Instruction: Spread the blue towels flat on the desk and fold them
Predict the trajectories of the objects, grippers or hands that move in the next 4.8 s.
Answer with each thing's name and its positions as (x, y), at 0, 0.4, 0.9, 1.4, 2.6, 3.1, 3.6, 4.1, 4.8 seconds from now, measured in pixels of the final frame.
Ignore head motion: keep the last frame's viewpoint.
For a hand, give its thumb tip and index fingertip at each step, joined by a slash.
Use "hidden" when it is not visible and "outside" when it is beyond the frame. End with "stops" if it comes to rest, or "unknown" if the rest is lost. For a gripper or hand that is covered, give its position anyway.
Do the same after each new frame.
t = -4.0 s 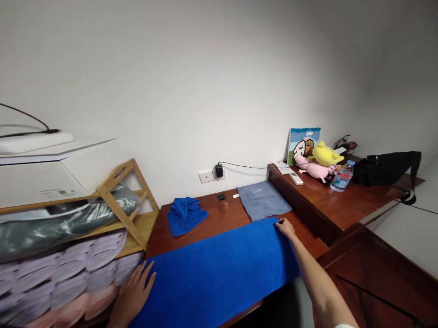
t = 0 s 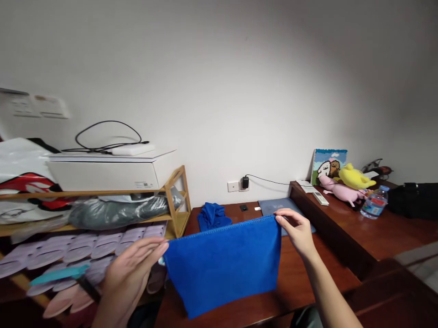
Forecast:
long bright blue towel: (224, 264) (241, 266) (240, 262) (239, 264) (243, 270) stops
left hand: (167, 244)/(161, 240) (215, 236)/(213, 239) (215, 240)/(216, 242) (212, 240)/(216, 241) (227, 248)/(226, 237) (229, 249)/(228, 237) (232, 259)/(230, 246) (232, 270)/(236, 256) (217, 265)/(216, 253)
right hand: (277, 217)/(274, 216) (261, 227)/(262, 231) (262, 233)/(260, 235) (262, 232)/(260, 234) (243, 240)/(245, 231) (249, 239)/(251, 228) (252, 246)/(255, 236) (234, 264)/(233, 252) (257, 256)/(258, 245)

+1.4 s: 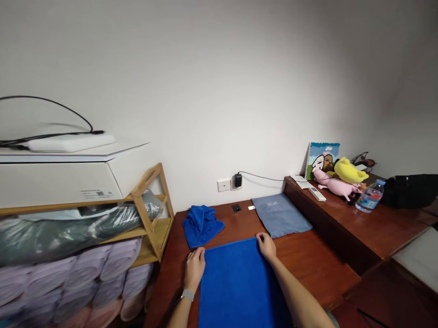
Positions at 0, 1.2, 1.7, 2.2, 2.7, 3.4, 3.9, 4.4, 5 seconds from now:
long bright blue towel: (237, 281) (243, 289) stops
left hand: (202, 251)/(206, 252) (220, 258)/(218, 245) (222, 260)/(221, 245) (227, 271)/(223, 255) (228, 285)/(231, 267) (210, 282)/(207, 266) (225, 258)/(223, 246) (213, 250)/(207, 242) (222, 281)/(216, 266)
right hand: (259, 235)/(256, 237) (239, 247)/(240, 236) (245, 246)/(247, 232) (250, 253)/(252, 240) (230, 279)/(228, 263) (256, 265)/(256, 251) (232, 250)/(233, 238) (250, 239)/(252, 230) (237, 271)/(240, 256)

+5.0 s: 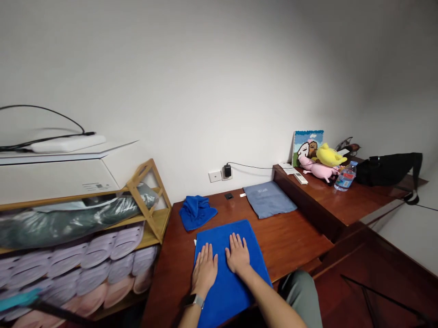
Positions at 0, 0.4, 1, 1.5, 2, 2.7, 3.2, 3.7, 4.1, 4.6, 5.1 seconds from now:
left hand: (215, 256)/(210, 245) (217, 244)/(212, 235) (220, 253)/(222, 242) (220, 281)/(215, 264) (221, 273)/(222, 258) (218, 281)/(216, 264) (217, 238)/(219, 229) (220, 236)/(214, 226) (218, 245)/(221, 233) (217, 248)/(212, 237) (221, 280)/(219, 263)
right hand: (227, 247)/(230, 235) (233, 232)/(235, 223) (247, 239)/(246, 228) (242, 260)/(243, 246) (234, 260)/(232, 246) (253, 262)/(257, 248) (222, 236)/(222, 225) (245, 221)/(249, 213) (221, 240)/(219, 229) (250, 230)/(251, 221) (235, 263)/(235, 249)

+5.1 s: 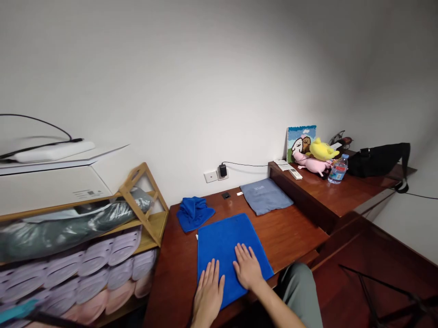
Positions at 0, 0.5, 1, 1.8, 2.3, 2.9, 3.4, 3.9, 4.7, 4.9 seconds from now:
left hand: (221, 278)/(218, 262) (215, 240)/(214, 231) (211, 233)/(205, 227) (215, 241)/(216, 230) (206, 239)/(202, 233) (210, 235)/(204, 228) (218, 246)/(220, 234) (213, 255)/(208, 243) (211, 275)/(207, 260) (214, 276)/(210, 259)
right hand: (233, 260)/(233, 247) (225, 229)/(226, 219) (237, 220)/(240, 212) (220, 232)/(223, 222) (239, 221)/(241, 213) (230, 224)/(232, 216) (222, 241)/(221, 230) (247, 235)/(249, 225) (252, 247)/(252, 236) (251, 250)/(249, 237)

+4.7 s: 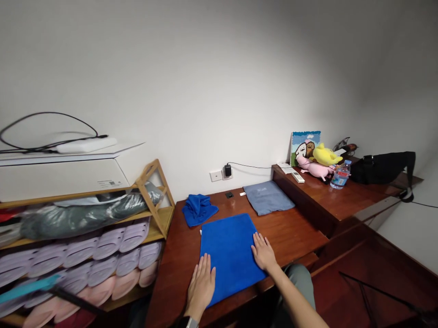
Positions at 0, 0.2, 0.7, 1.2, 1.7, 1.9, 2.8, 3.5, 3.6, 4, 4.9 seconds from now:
left hand: (211, 269)/(209, 254) (214, 269)/(212, 253) (221, 258)/(220, 246) (213, 244)/(211, 234) (217, 233)/(214, 224) (217, 233)/(215, 225) (217, 235)/(217, 226) (213, 230)/(211, 222) (216, 231)/(215, 222) (212, 248)/(209, 239) (217, 233)/(216, 224)
right hand: (252, 246)/(252, 234) (251, 247)/(249, 236) (231, 248)/(231, 237) (238, 232)/(239, 222) (242, 221)/(244, 214) (242, 221)/(245, 214) (233, 225)/(233, 217) (244, 219)/(247, 212) (242, 221)/(245, 213) (233, 236)/(234, 227) (221, 228)/(222, 220)

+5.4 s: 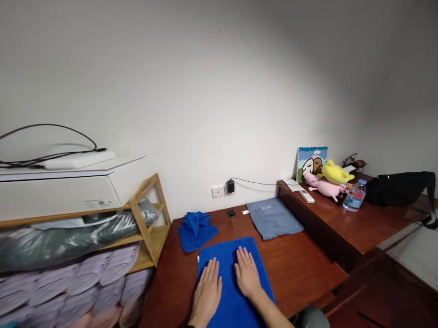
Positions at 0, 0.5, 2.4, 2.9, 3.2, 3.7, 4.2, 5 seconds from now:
long bright blue towel: (233, 282) (233, 282) (233, 282) (233, 282) (233, 282) (235, 287) (262, 264) (274, 229)
left hand: (217, 276)/(218, 259) (212, 298)/(207, 280) unknown
right hand: (237, 263)/(236, 249) (250, 269)/(252, 256) outside/(269, 314) outside/(273, 303) (272, 273)/(268, 272) (252, 247)/(255, 247) (279, 221)/(280, 225) (277, 198)/(277, 196)

